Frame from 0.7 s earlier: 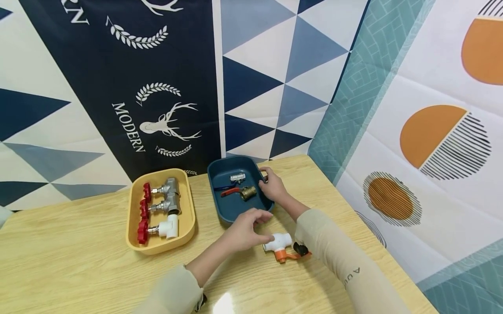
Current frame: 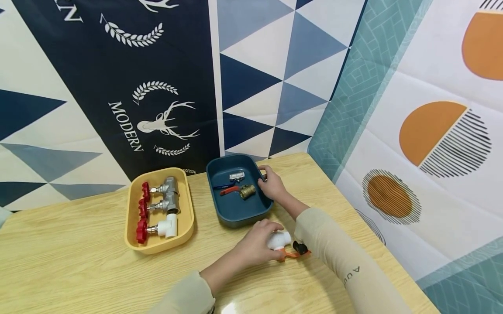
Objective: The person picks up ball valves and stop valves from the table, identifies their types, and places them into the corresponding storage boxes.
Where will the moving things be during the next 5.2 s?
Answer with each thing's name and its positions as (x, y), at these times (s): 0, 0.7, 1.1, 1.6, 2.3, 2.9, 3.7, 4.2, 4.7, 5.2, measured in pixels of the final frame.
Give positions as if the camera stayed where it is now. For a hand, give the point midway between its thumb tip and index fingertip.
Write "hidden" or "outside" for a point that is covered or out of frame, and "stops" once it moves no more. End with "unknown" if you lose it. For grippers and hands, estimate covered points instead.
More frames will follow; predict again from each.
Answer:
white plastic ball valve with orange lever: (279, 243) (281, 244) (282, 245) (274, 247) (254, 245) (250, 236) (241, 217) (241, 208) (239, 205) (238, 202)
left hand: (292, 243) (297, 247) (294, 248) (286, 251) (270, 249) (265, 239) (257, 219) (257, 209) (254, 206) (253, 202)

